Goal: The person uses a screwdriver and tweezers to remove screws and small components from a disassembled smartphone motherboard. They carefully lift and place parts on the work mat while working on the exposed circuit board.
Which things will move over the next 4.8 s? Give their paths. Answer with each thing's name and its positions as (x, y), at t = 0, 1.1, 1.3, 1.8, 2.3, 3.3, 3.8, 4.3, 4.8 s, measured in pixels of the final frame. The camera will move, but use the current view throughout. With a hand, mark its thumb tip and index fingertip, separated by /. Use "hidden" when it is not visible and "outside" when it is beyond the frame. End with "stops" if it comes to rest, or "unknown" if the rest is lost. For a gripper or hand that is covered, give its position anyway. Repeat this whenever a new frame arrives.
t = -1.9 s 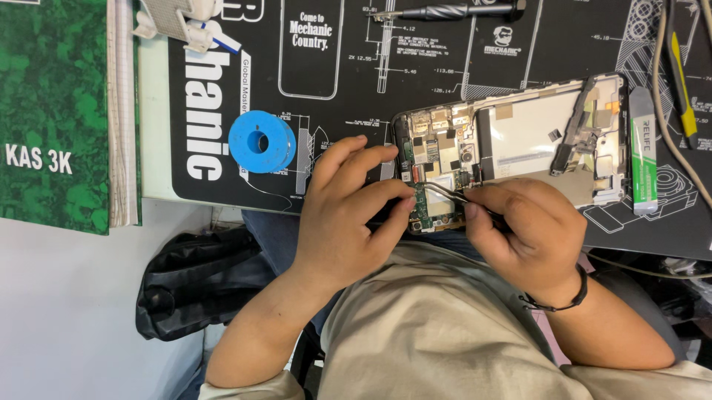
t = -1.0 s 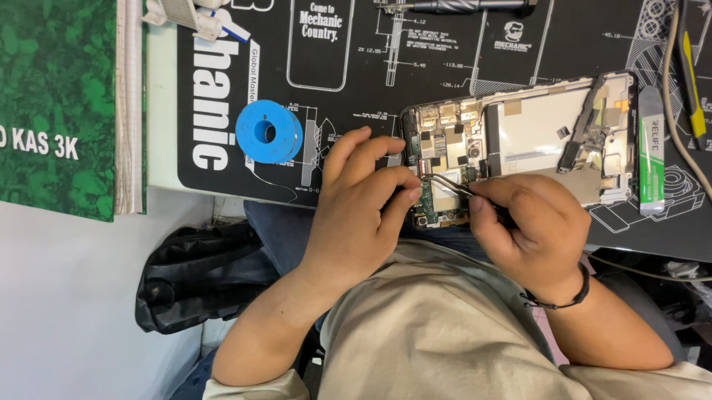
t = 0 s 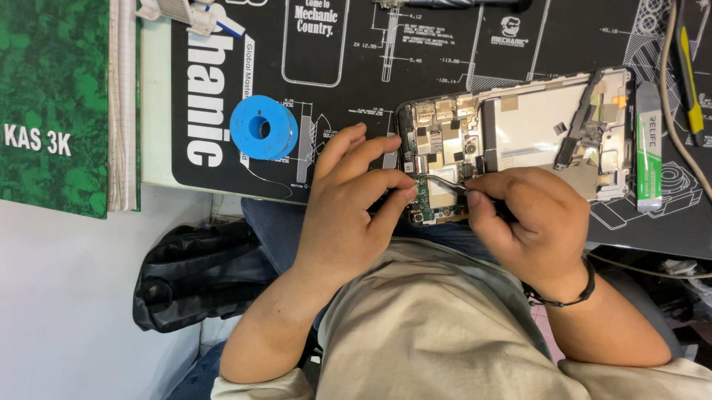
curved metal tweezers: (468, 190) (468, 192) (468, 194) (470, 193) (576, 125) (536, 71) (517, 45) stops
gray precision screwdriver: (451, 1) (451, 1) (451, 1) (451, 1) (451, 1) (486, 55) (545, 174) (556, 182) (561, 191)
left hand: (412, 193)/(407, 185) (412, 192)/(409, 183) (412, 192)/(409, 183) (411, 193)/(409, 186) (431, 194)/(401, 126) (383, 149)/(371, 131) (448, 189)/(445, 158) (460, 202)/(454, 184) (453, 201)/(448, 183)
right hand: (473, 191)/(478, 190) (473, 190)/(478, 190) (473, 193)/(478, 190) (475, 192)/(483, 190) (586, 138)/(587, 114) (492, 66)/(489, 45) (553, 176)/(546, 176) (557, 189)/(559, 192) (566, 199)/(553, 180)

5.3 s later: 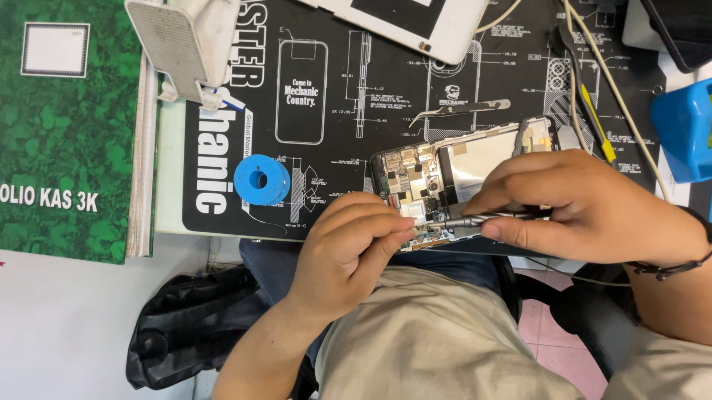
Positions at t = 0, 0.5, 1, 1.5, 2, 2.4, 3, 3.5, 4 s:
gray precision screwdriver: (485, 220) (482, 192) (419, 182) (406, 183) (395, 183) (385, 189) (394, 185) hidden hidden
left hand: (411, 238)/(408, 224) (387, 228)/(366, 167) (393, 224)/(349, 167) (390, 221)/(345, 161) (392, 222)/(347, 164) (392, 224)/(348, 166) (406, 237)/(390, 210) stops
right hand: (498, 242)/(481, 217) (522, 203)/(497, 192) (452, 187)/(435, 170) (440, 195)/(424, 174) (423, 191)/(410, 170) (418, 200)/(413, 175) (422, 177)/(407, 160) (429, 183)/(429, 171) (407, 177)/(425, 170)

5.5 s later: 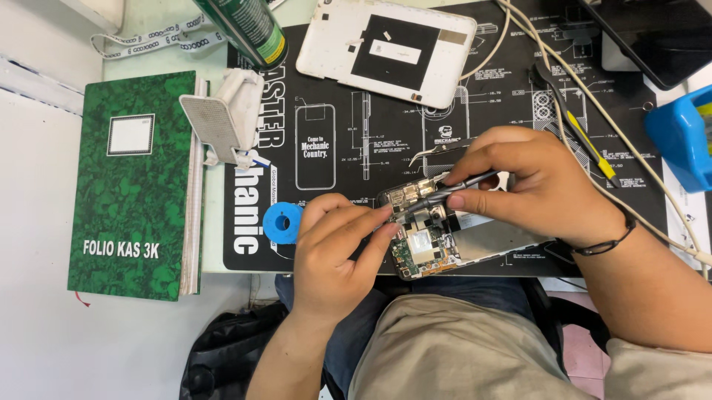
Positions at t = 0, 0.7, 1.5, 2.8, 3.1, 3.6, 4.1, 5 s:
gray precision screwdriver: (447, 192) (448, 181) (447, 190) (408, 186) (399, 189) hidden hidden hidden
left hand: (394, 228)/(388, 208) (383, 222)/(377, 208) (387, 218)/(379, 210) (381, 219)/(339, 165) (381, 218)/(342, 164) (380, 218)/(345, 164) (381, 217)/(348, 166) (382, 220)/(353, 169)
right hand: (455, 207)/(454, 184) (458, 196)/(459, 171) (457, 185)/(467, 185) (409, 197)/(418, 181) (405, 192)/(412, 180) (384, 206)/(380, 188) (394, 197)/(400, 180) (407, 186)/(407, 176)

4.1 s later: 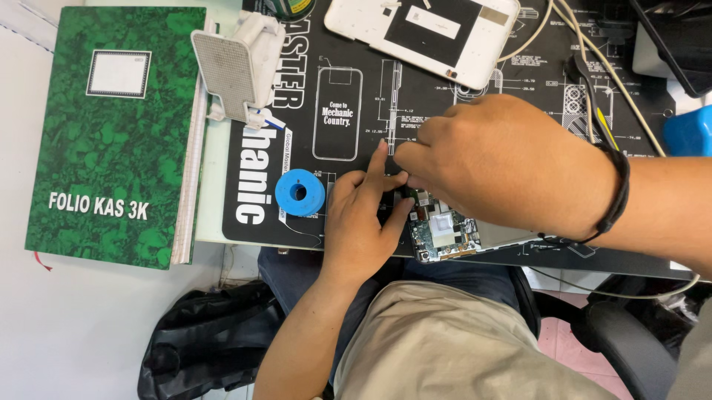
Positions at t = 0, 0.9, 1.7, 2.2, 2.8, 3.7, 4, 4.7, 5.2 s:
gray precision screwdriver: hidden hidden (445, 172) (456, 180) (486, 142) (489, 153) (496, 157) (497, 156) (483, 167)
left hand: (409, 203)/(383, 144) (408, 207)/(388, 147) (406, 205)/(387, 147) (414, 202)/(409, 188) (441, 283)/(400, 157) (425, 206)/(408, 165) (436, 187)/(432, 170) (423, 175)/(425, 165) (420, 177)/(422, 168)
right hand: (435, 182)/(445, 163) (451, 170)/(453, 160) (456, 186)/(474, 166) (461, 194)/(463, 170) (497, 152)/(509, 140) (503, 160)/(513, 142) (504, 170)/(512, 145) (508, 161)/(510, 147) (495, 158)/(490, 165)

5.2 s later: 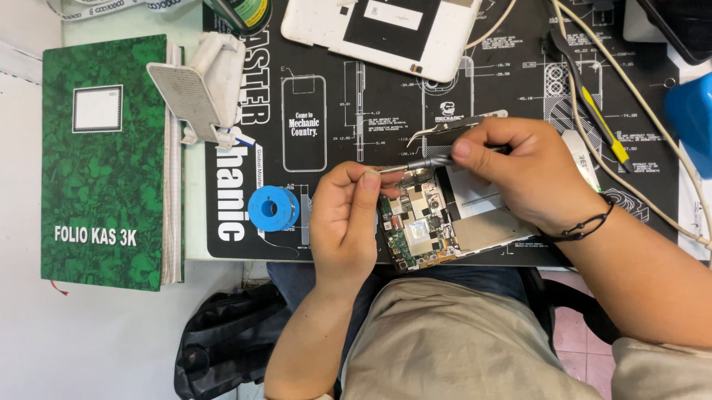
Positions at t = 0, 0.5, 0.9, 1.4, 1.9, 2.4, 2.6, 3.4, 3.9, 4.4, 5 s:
gray precision screwdriver: (447, 160) (458, 136) (411, 166) hidden hidden hidden hidden hidden hidden (397, 136) (412, 91)
left hand: (371, 182)/(375, 171) (369, 205)/(317, 152) (369, 201)/(323, 150) (370, 201)/(329, 148) (372, 199)/(335, 148) (370, 202)/(333, 150) (370, 203)/(332, 148) (368, 204)/(334, 151) (371, 204)/(334, 151) (371, 203)/(331, 149) (412, 279)/(363, 163)
right hand: (457, 150)/(456, 156) (470, 138)/(480, 125) (414, 175)/(420, 161) (386, 178)/(386, 164) (366, 168)/(380, 146) (376, 171)/(371, 154) (370, 178)/(357, 165) (365, 187)/(351, 151) (375, 164)/(374, 152) (404, 144)/(410, 118) (437, 101)/(429, 82)

